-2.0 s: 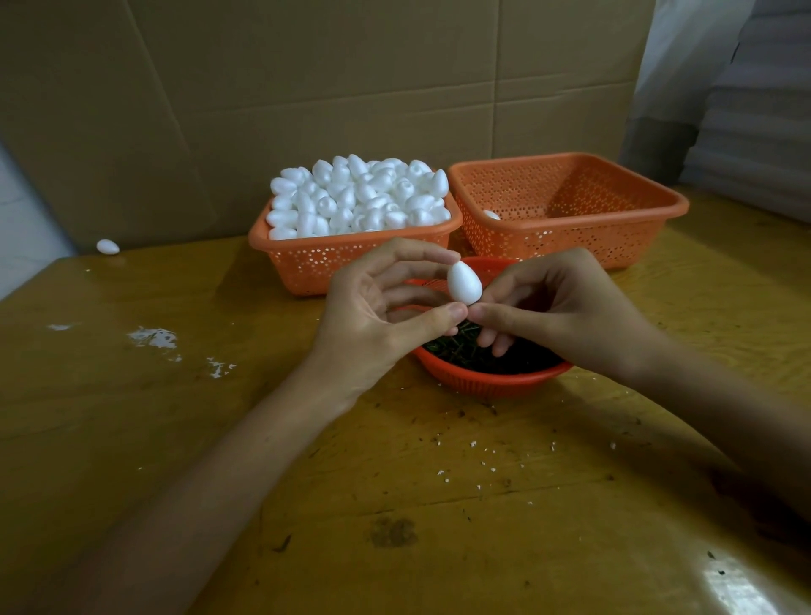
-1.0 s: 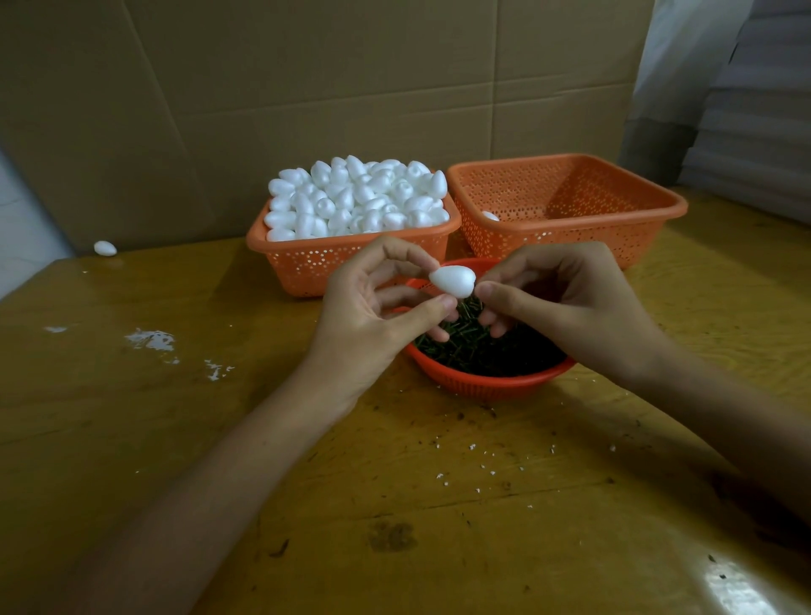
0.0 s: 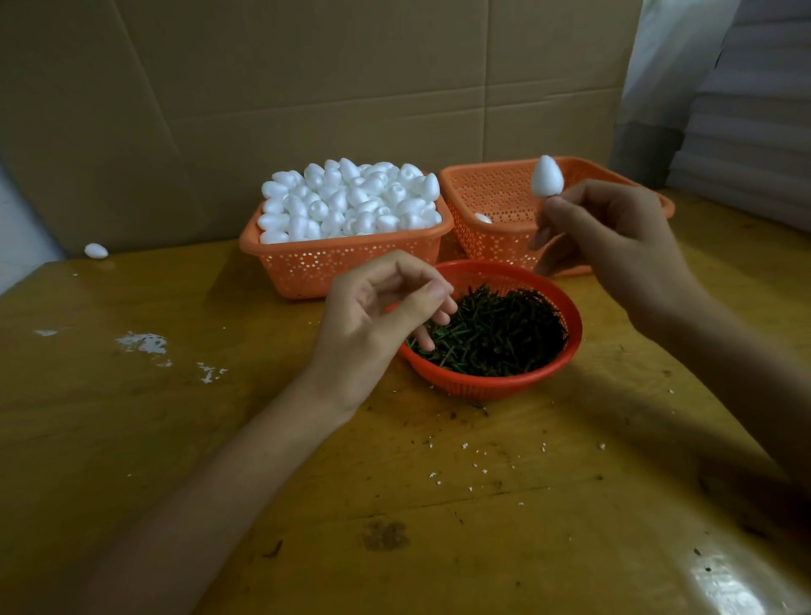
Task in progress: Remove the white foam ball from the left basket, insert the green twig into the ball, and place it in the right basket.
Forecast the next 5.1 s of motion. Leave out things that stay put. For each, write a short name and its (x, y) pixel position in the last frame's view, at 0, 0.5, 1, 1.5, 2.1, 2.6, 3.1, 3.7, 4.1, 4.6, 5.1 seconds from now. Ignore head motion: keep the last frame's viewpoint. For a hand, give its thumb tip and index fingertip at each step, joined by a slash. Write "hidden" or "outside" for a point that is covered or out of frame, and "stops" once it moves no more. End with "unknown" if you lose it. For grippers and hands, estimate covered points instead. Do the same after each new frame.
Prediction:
white egg-shaped foam ball: (546, 178) (576, 201) hidden hidden hidden hidden hidden hidden hidden hidden hidden
white egg-shaped foam ball: hidden hidden hidden hidden hidden hidden hidden (293, 195) (353, 277) (403, 322) (384, 306)
left hand: (437, 290)/(443, 299) (436, 283)/(442, 294) (430, 283)/(435, 274) (426, 282)/(432, 275) (347, 218)/(347, 206) (335, 234)/(329, 242) (322, 245)/(329, 228) (279, 184)/(273, 176) (360, 274)/(340, 254) (418, 336)/(406, 303) (400, 323)/(394, 283)
right hand: (551, 205)/(538, 226) (577, 205)/(575, 238) (582, 202)/(576, 239) (476, 330)/(463, 337) (483, 361)/(463, 354) (482, 358)/(464, 353) (482, 360)/(464, 353) (481, 359)/(463, 353) (485, 357)/(477, 354) (487, 308)/(481, 301) (478, 319)/(473, 310)

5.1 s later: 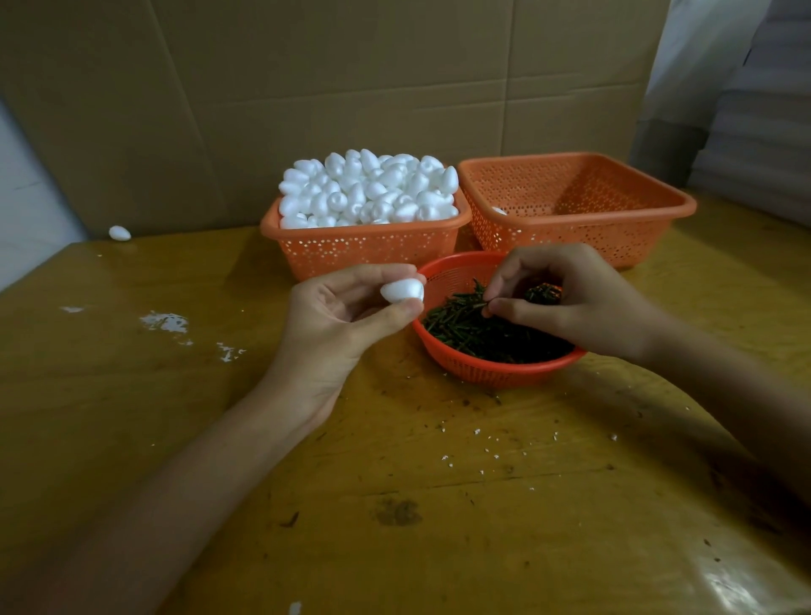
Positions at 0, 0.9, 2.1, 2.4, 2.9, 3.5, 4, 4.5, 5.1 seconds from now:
white egg-shaped foam ball: (403, 292) (412, 294) (406, 295) (406, 299) (411, 306) (406, 307) (409, 303) (412, 301) (409, 293)
left hand: (418, 308)/(413, 269) (424, 312)/(415, 278) (414, 326)/(407, 279) (423, 326)/(397, 245) (421, 325)/(401, 251) (416, 330)/(409, 263) (425, 326)/(416, 280) (428, 326)/(417, 276) (420, 311)/(404, 269)
right hand: (495, 308)/(489, 300) (492, 315)/(485, 289) (488, 305)/(476, 287) stops

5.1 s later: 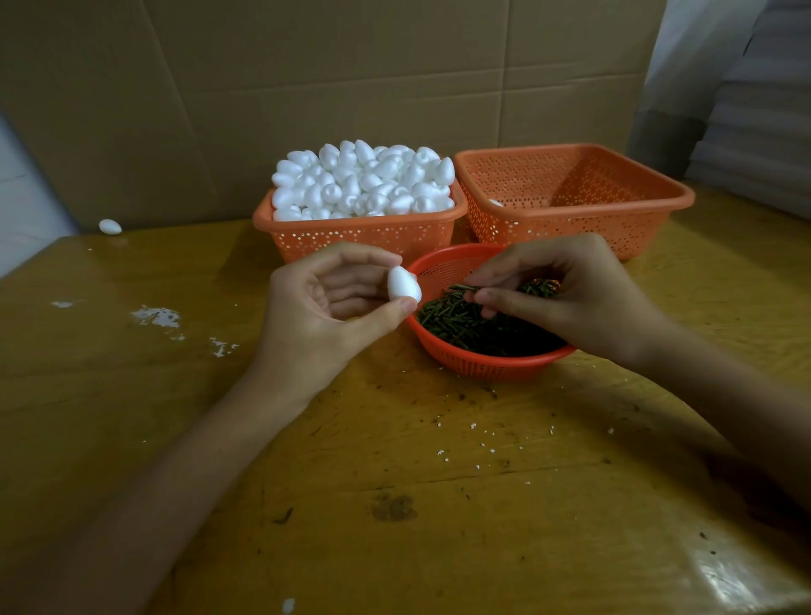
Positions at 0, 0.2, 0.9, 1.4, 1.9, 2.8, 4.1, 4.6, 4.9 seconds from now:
white egg-shaped foam ball: (404, 285) (402, 281) (396, 285) (408, 295) (401, 297) (404, 298) (391, 276) (403, 284) (414, 301)
short green twig: (466, 287) (466, 287) (466, 286) (467, 285) (467, 286) (467, 285) hidden (481, 295) (471, 294)
left hand: (415, 304)/(399, 261) (410, 301)/(394, 258) (404, 314)/(388, 272) (403, 302)/(407, 291) (396, 297)/(410, 280) (411, 314)/(401, 274) (400, 303)/(387, 259) (411, 304)/(399, 268) (422, 318)/(411, 291)
right hand: (482, 299)/(469, 282) (482, 300)/(469, 281) (483, 298)/(470, 281) (483, 299)/(472, 282) (485, 299)/(472, 282) (485, 296)/(469, 274) (508, 294)/(494, 300) (492, 302)/(479, 293) (493, 297)/(478, 290)

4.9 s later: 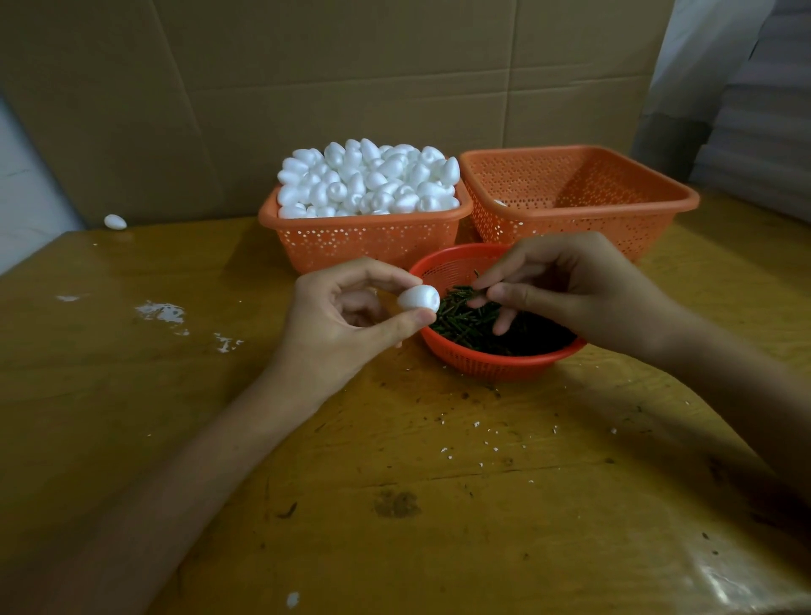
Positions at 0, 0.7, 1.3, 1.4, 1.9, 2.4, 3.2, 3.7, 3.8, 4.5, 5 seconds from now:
white egg-shaped foam ball: (419, 299) (427, 308) (430, 313) (431, 313) (432, 322) (440, 295) (439, 289) (436, 296) stops
short green twig: (476, 293) (469, 304) (457, 310) (456, 310) (456, 323) (451, 317) (450, 314) (450, 319) (451, 318) (460, 310) hidden
left hand: (428, 316)/(417, 289) (440, 321)/(425, 292) (447, 324)/(429, 298) (447, 325)/(430, 301) (450, 337)/(430, 307) (437, 315)/(428, 268) (427, 305)/(434, 260) (429, 313)/(424, 277) (433, 311)/(422, 277) (439, 320)/(422, 268) (445, 318)/(423, 267)
right hand: (499, 296)/(484, 289) (483, 309)/(479, 298) (473, 314)/(467, 300) (473, 312)/(468, 304) (466, 321)/(463, 313) (456, 327)/(461, 321) (452, 334)/(477, 306) (453, 335)/(478, 298) (455, 335)/(482, 300) (462, 319)/(462, 307) (461, 319)/(467, 310)

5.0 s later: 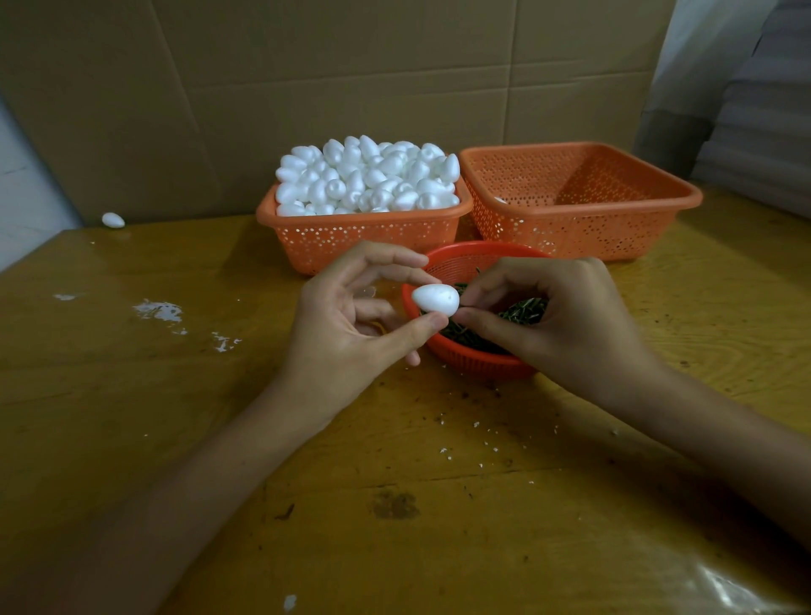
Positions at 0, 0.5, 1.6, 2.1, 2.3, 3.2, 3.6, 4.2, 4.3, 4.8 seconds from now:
white egg-shaped foam ball: (436, 299) (459, 261) (605, 180) hidden hidden (551, 197) stops
left hand: (444, 317)/(422, 265) (439, 313)/(414, 265) (435, 318)/(435, 316) (435, 319)/(436, 313) (434, 320)/(435, 314) (359, 197)/(355, 150) (340, 193)/(332, 199) (328, 228)/(344, 216) (322, 225)/(343, 220) (336, 182)/(330, 160)
right hand: (461, 318)/(466, 308) (476, 290)/(482, 280) (622, 187)/(633, 174) (630, 180)/(643, 170) (597, 172)/(599, 172) (486, 317)/(473, 323) stops

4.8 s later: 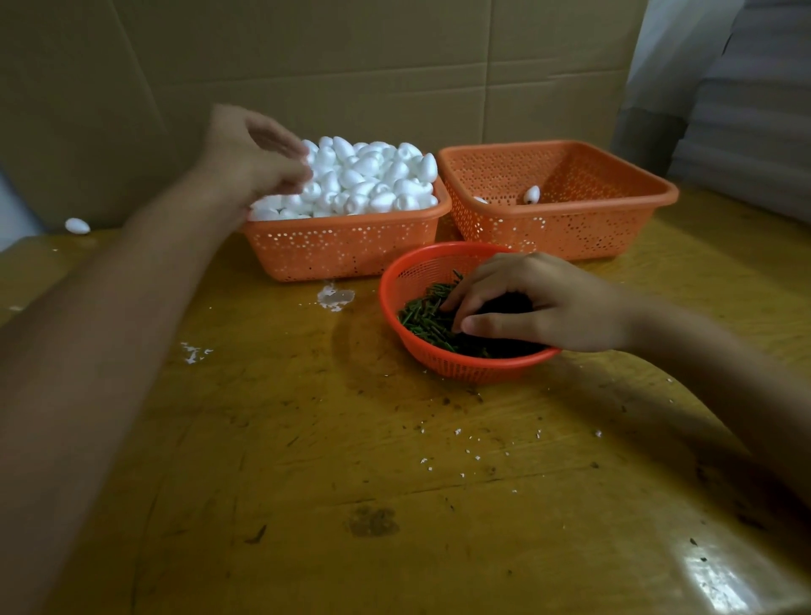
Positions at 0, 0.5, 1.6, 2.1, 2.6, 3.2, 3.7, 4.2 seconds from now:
white egg-shaped foam ball: (304, 162) (375, 242) (378, 277) (376, 277) (373, 277) (380, 283) (388, 285) (389, 286)
left hand: (309, 183)/(303, 160) (367, 246)/(385, 231) (390, 299)/(387, 253) (384, 303)/(384, 252) (365, 262)/(376, 256) (388, 301)/(381, 264) (389, 283)/(391, 272) (394, 296)/(397, 257)

